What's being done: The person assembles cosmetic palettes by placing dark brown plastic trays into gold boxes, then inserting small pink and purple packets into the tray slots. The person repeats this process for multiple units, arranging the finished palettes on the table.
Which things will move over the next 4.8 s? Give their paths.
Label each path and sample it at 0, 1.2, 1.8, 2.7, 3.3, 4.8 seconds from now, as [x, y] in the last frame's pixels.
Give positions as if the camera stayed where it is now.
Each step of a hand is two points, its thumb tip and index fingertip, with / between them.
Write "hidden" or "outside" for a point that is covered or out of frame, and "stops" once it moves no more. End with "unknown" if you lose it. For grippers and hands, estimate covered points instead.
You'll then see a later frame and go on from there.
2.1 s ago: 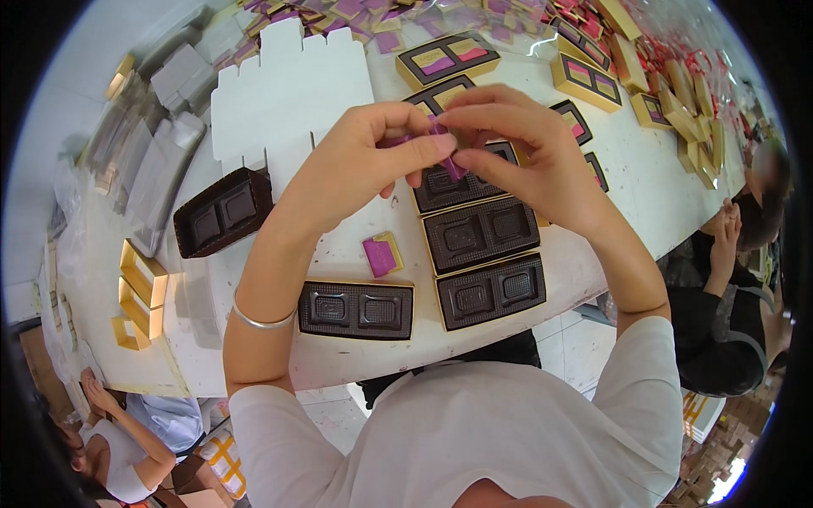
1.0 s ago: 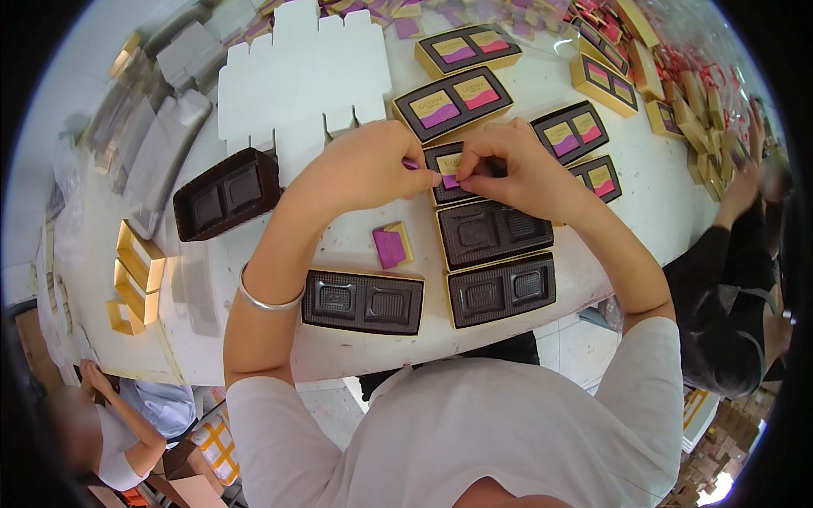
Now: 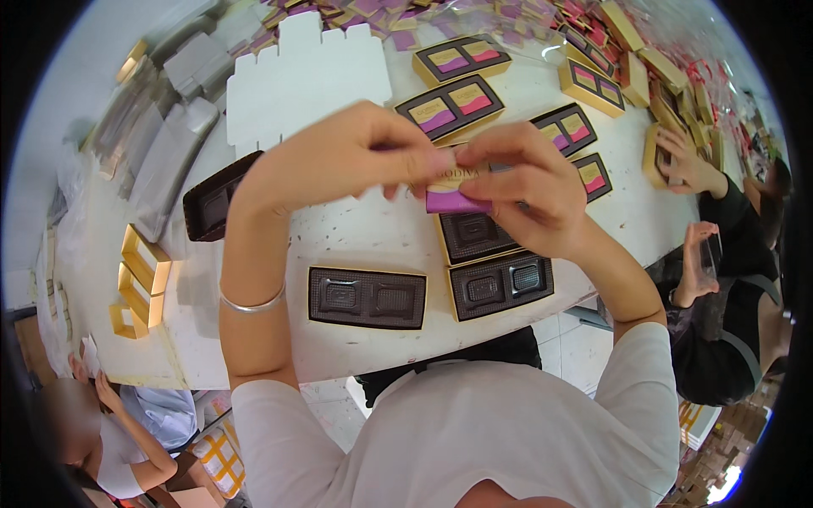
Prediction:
purple and gold packet: [455, 185] [474, 227] stops
purple and gold packet: hidden [443, 157] [518, 179] [478, 292] stops
left hand: [442, 161]/[422, 180] [416, 55]/[478, 108] [503, 198]/[498, 156] [434, 181]/[427, 150] [435, 173]/[427, 139] [387, 39]/[464, 69]
right hand: [477, 196]/[462, 186] [491, 213]/[485, 184] [519, 188]/[505, 156] [499, 306]/[491, 297] [606, 74]/[607, 58] [515, 30]/[509, 5]

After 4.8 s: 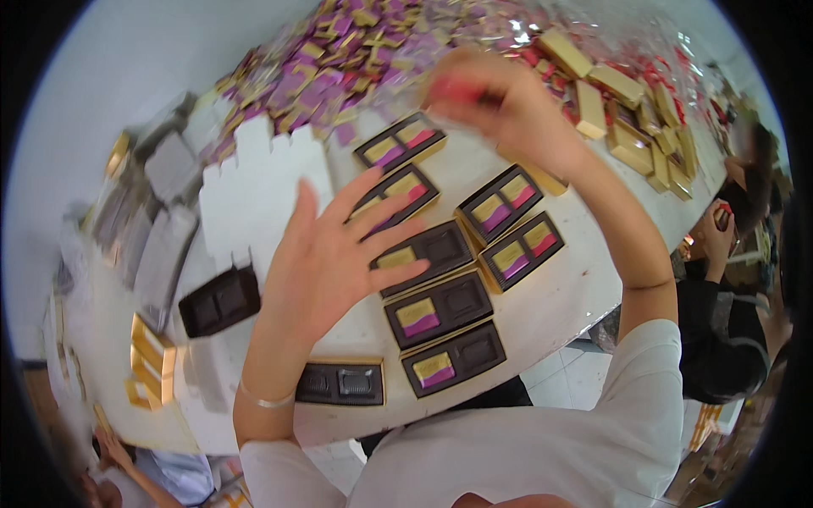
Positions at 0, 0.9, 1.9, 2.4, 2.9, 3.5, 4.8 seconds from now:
pink and gold packet: hidden [404, 210] [442, 245] hidden hidden [443, 247] [443, 247]
pink and gold packet: hidden hidden hidden [401, 282] [435, 259] [461, 294] [465, 300]
left hand: [304, 178]/[388, 176] [377, 211]/[391, 223] [398, 287]/[380, 262] [377, 212]/[414, 236] [419, 245]/[411, 256] [407, 301]/[385, 296] [437, 261]/[450, 242]
right hand: [430, 123]/[422, 95] [404, 218]/[353, 172] [449, 247]/[449, 244] [406, 294]/[399, 259] [442, 291]/[449, 239] [488, 312]/[466, 298] [458, 289]/[453, 259]

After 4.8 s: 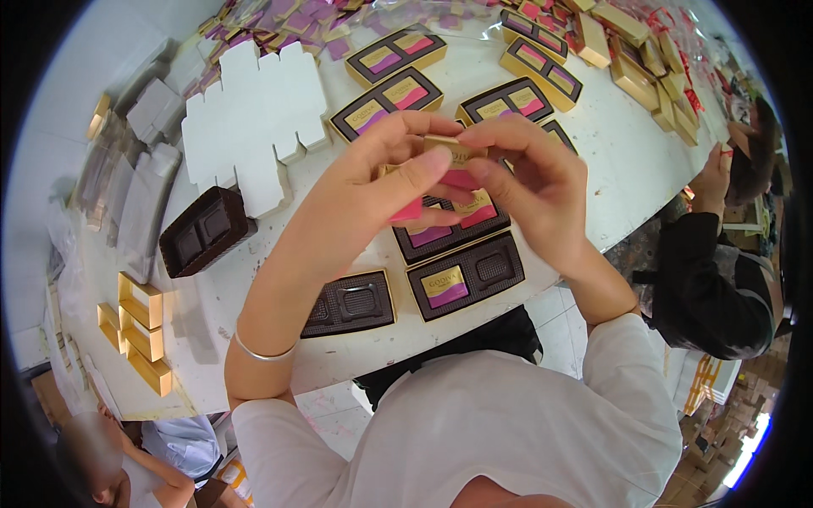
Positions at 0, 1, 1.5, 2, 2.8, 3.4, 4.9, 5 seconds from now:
pink and gold packet: [455, 163] [488, 273] stops
pink and gold packet: [404, 203] [264, 154] [242, 287] [353, 303] [358, 300] [362, 293] stops
purple and gold packet: hidden hidden hidden hidden hidden hidden outside [294, 17]
left hand: [445, 138]/[456, 130] [325, 106]/[350, 79] [168, 241]/[237, 182] [317, 340]/[329, 279] [354, 320]/[322, 274] [346, 324]/[289, 296] [264, 263]/[245, 247] [268, 263]/[233, 235]
right hand: [468, 180]/[461, 143] [500, 285]/[495, 272] [507, 263]/[504, 236] [380, 311]/[362, 299] [376, 306]/[378, 300] [376, 274]/[381, 275] outside outside/[288, 1]

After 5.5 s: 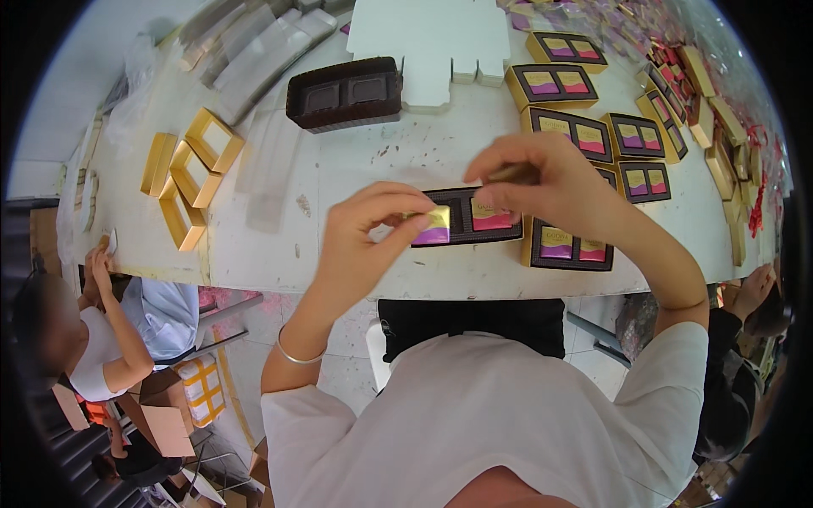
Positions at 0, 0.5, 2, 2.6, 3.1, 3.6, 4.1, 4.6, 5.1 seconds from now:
purple and gold packet: [432, 226] [446, 217] hidden hidden hidden hidden hidden hidden hidden
purple and gold packet: [511, 174] [594, 237] hidden hidden hidden hidden hidden hidden hidden
gold box with brown tray: [465, 216] [465, 217] [701, 172] stops
open gold box: [213, 140] [213, 140] [213, 140] [213, 140] [213, 140] [273, 189] [522, 125] [548, 111] [548, 111]
open gold box: [193, 174] [193, 174] [193, 174] [190, 167] [199, 172] [274, 240] [525, 171] [545, 179] [545, 179]
open gold box: [182, 215] [182, 215] [182, 215] [182, 215] [171, 210] [256, 293] [517, 224] [551, 234] [551, 234]
dark brown plastic tray: hidden hidden hidden hidden hidden hidden hidden [345, 92] [324, 68]
left hand: [422, 221]/[427, 208] [458, 272]/[440, 223] [544, 128]/[543, 63] [243, 167]/[232, 152] [225, 203]/[194, 173] [333, 294]/[318, 274] [597, 244]/[588, 184] [325, 122]/[320, 107] [307, 101]/[313, 92]
right hand: [482, 198]/[474, 188] [593, 233]/[591, 219] [715, 180]/[710, 172] [525, 137]/[524, 126] [299, 175]/[245, 164] [347, 257]/[335, 247] [596, 174]/[573, 168] [547, 54]/[537, 46] [502, 75]/[487, 20]

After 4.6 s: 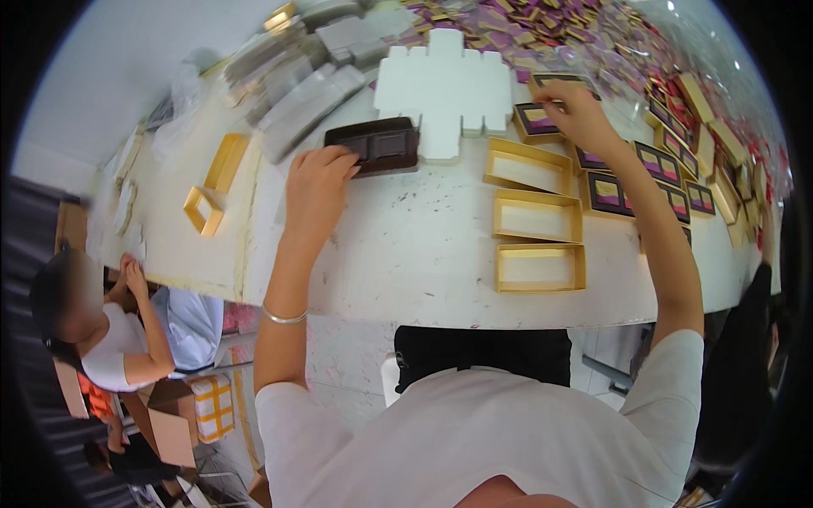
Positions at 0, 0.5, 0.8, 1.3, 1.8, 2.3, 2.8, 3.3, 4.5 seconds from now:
purple and gold packet: hidden hidden hidden hidden hidden hidden [595, 179] hidden [570, 202]
open gold box: [528, 169] [528, 169] [528, 169] [510, 161] [523, 171] stops
dark brown plastic tray: [372, 144] [356, 125] [538, 184] [546, 159] [524, 162] stops
left hand: [355, 169]/[351, 155] [342, 152]/[346, 145] [515, 126]/[526, 164] [509, 187]/[509, 138] [497, 184]/[504, 141] [492, 185]/[510, 144] [497, 187]/[510, 142] [502, 183]/[511, 145] [317, 128]/[320, 121]
right hand: [546, 105]/[537, 97] [497, 131]/[483, 84] [568, 216]/[545, 169] [565, 189]/[550, 149] [581, 184]/[557, 155] [564, 180]/[546, 157] [556, 152]/[570, 166] [553, 154]/[557, 146] [533, 167]/[528, 131]

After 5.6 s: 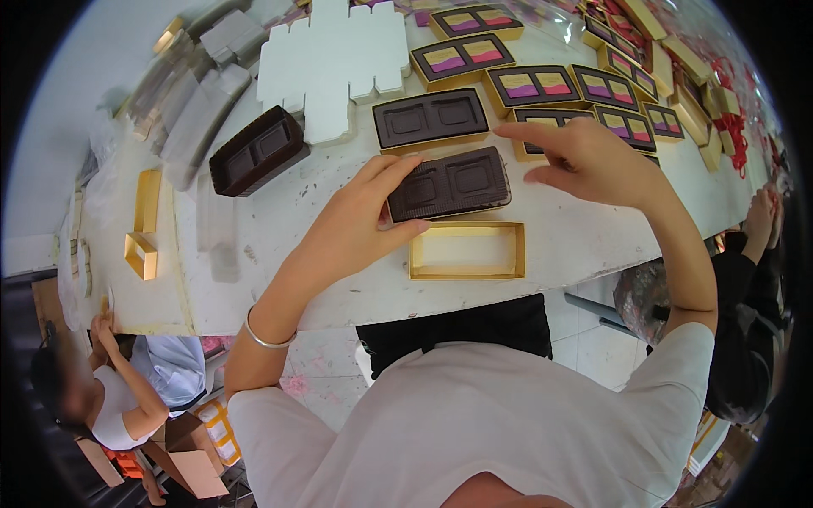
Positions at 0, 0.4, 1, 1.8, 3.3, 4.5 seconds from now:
dark brown plastic tray: [259, 151] [259, 151] [259, 151] [252, 149] [458, 244] [477, 249]
left hand: [417, 228]/[420, 161] [417, 226]/[418, 161] [420, 225]/[418, 155] [238, 174]/[231, 173] [437, 281]/[442, 224] [496, 283]/[472, 188]
right hand: [532, 180]/[497, 127] [512, 175]/[489, 154] [515, 203]/[510, 197] [484, 183]/[455, 155] [515, 271]/[497, 250] [545, 74]/[512, 77]

